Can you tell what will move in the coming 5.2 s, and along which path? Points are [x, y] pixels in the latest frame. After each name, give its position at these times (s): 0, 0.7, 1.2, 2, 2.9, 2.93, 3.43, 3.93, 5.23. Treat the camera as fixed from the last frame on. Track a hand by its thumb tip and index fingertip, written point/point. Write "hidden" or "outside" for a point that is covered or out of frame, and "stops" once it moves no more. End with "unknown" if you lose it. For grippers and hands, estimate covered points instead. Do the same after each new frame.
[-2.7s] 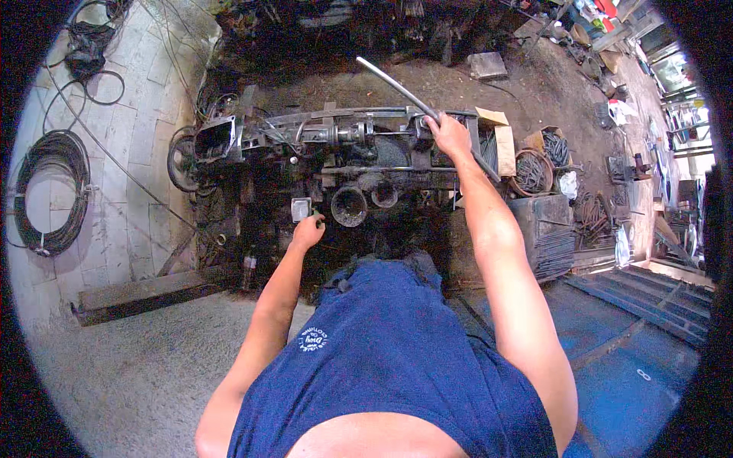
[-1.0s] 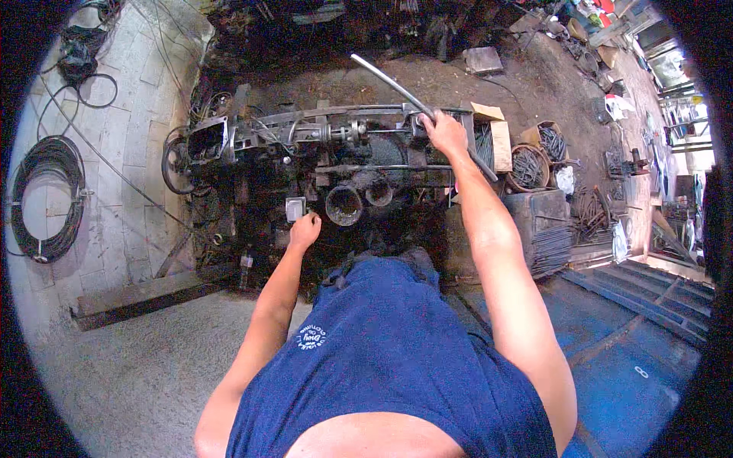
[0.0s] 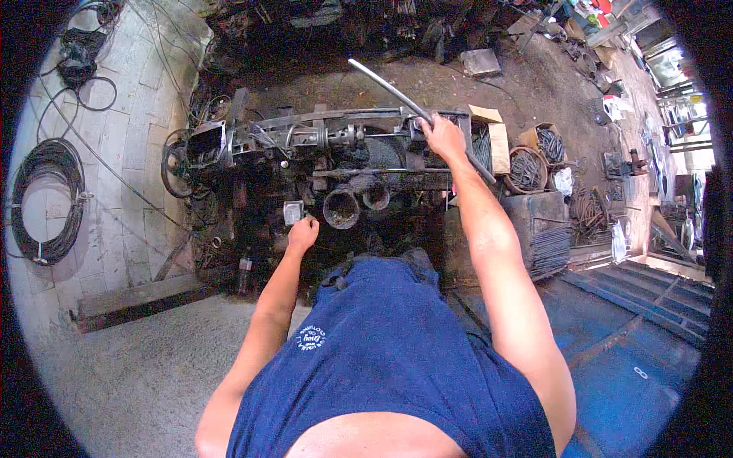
long steel handle bar: [421, 113] [422, 113] [423, 113] [424, 114] [433, 111] [431, 110] [432, 113] [465, 120] [463, 127]
green-handled lever: [310, 220] [310, 220] [310, 220] [310, 220] [312, 233] [312, 236] [315, 238] [317, 233] [317, 233]
left hand: [316, 221]/[315, 221] [315, 221]/[313, 220] [315, 221]/[313, 220] [315, 221]/[314, 221] [321, 244]/[312, 244] [322, 244]/[312, 244] [323, 250]/[308, 249] [335, 178]/[329, 170] [412, 157]/[397, 159]
right hand: [420, 120]/[433, 122] [419, 120]/[432, 123] [421, 120]/[433, 122] [421, 120]/[434, 121] [435, 124]/[452, 134] [435, 124]/[452, 135] [438, 126]/[451, 137] [472, 144]/[478, 142] [504, 79]/[498, 83]

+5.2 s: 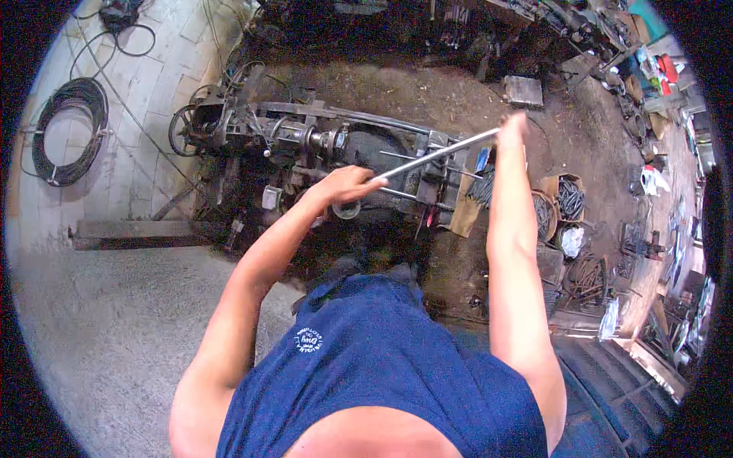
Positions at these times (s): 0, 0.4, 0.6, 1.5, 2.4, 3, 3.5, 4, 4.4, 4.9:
long steel handle bar: [438, 153] [421, 150] [423, 141] [429, 139] [424, 146] [424, 146] [424, 146] [424, 146] [427, 145] [432, 143]
thin steel rod: [412, 159] [412, 159] [412, 159] [412, 159] [455, 166] [454, 163] [469, 177] [494, 209] [494, 240] [508, 249]
left hand: [366, 180]/[355, 178] [250, 231]/[264, 233] [249, 240]/[261, 242] [271, 255]/[273, 251] [279, 272]/[275, 267] [280, 274]/[275, 269] [281, 265]/[276, 259] [309, 178]/[299, 157] [364, 168]/[359, 141] [368, 170]/[355, 156]
right hand: [502, 105]/[494, 108] [355, 162]/[370, 164] [440, 160]/[451, 160] [436, 158]/[440, 142] [434, 172]/[435, 161] [438, 166]/[433, 159] [479, 184]/[480, 178] [495, 233]/[501, 231] [490, 244]/[493, 244] [516, 254]/[514, 252]

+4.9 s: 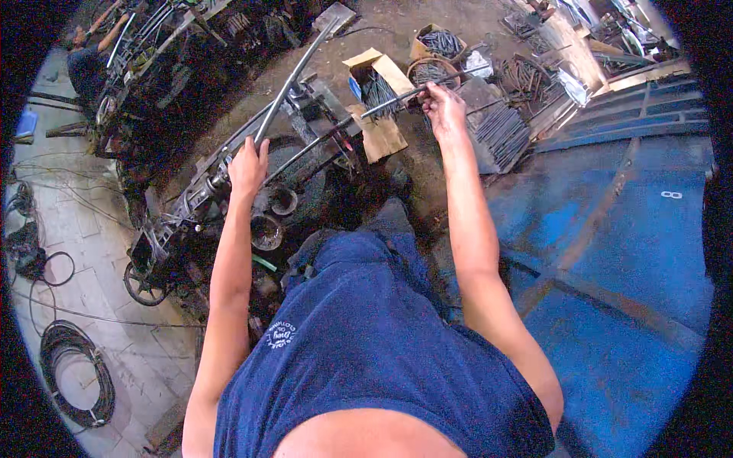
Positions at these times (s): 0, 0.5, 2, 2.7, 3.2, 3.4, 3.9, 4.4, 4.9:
long steel handle bar: [291, 80] [304, 59] [238, 64] [212, 99] [303, 71] [312, 65] [301, 78] [308, 74] [307, 75]
thin steel rod: [421, 88] [425, 108] [479, 119] hidden hidden hidden hidden hidden hidden
thin steel rod: hidden hidden hidden [485, 112] [444, 89] [403, 103] [360, 107] [351, 96] [328, 104]
left hand: [266, 142]/[252, 145] [277, 100]/[261, 102] [209, 151]/[205, 136] [196, 161]/[188, 163] [267, 112]/[251, 117] [281, 100]/[265, 107] [269, 116]/[251, 129] stops
right hand: [430, 84]/[428, 84] [421, 105]/[426, 106] [480, 129]/[484, 132] [484, 114]/[480, 115] [448, 105]/[443, 113] [422, 119]/[424, 126] [382, 107]/[391, 109] [373, 88]/[379, 88] [343, 94]/[345, 93]

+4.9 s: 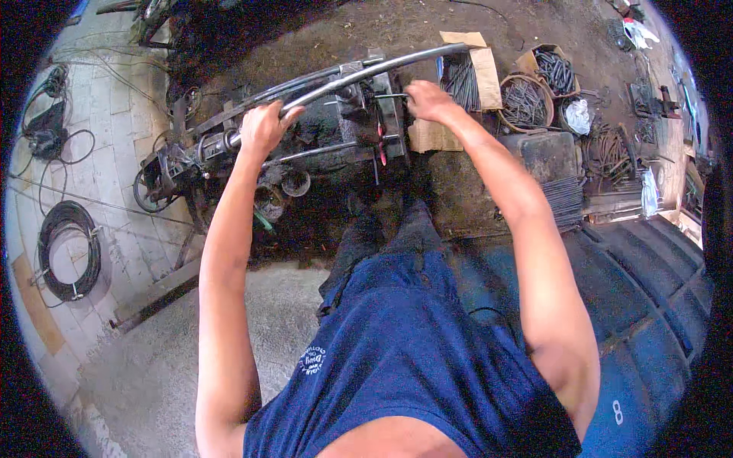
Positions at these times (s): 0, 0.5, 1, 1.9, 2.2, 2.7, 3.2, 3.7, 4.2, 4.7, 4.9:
long steel handle bar: [362, 74] [344, 82] [344, 81] [337, 84] [334, 81] [354, 120] [439, 60] [348, 79] [345, 79] [342, 84] [354, 85]
thin steel rod: [387, 96] [343, 102] [348, 99] [315, 111] stops
left hand: [301, 110]/[276, 117] [267, 131]/[259, 122] [263, 133]/[255, 121] [252, 147]/[223, 128] [242, 216]/[219, 206] [225, 258]/[210, 251] [210, 240]/[194, 232] [220, 212]/[199, 198] [283, 89]/[288, 70] [296, 43]/[281, 42] [310, 32]/[292, 33]
right hand: [407, 99]/[410, 95] [386, 102]/[388, 95] [393, 98]/[394, 92] [387, 79]/[397, 65] [408, 108]/[425, 99] outside unknown

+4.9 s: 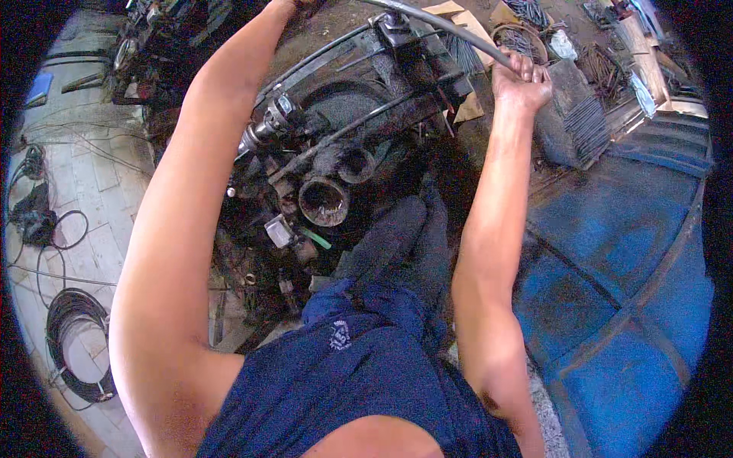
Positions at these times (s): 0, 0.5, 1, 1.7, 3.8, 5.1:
red toothbrush: [447, 112] [447, 101] [448, 93] [415, 157] [367, 73] [367, 77]
left hand: outside outside [258, 214]/[239, 198] [289, 218]/[269, 203] [289, 259]/[271, 249] [287, 265]/[269, 256]
right hand: [547, 72]/[538, 85] [479, 108]/[475, 111] [448, 111]/[459, 113] [438, 168]/[436, 174] [378, 86]/[383, 97] [381, 90]/[386, 103]

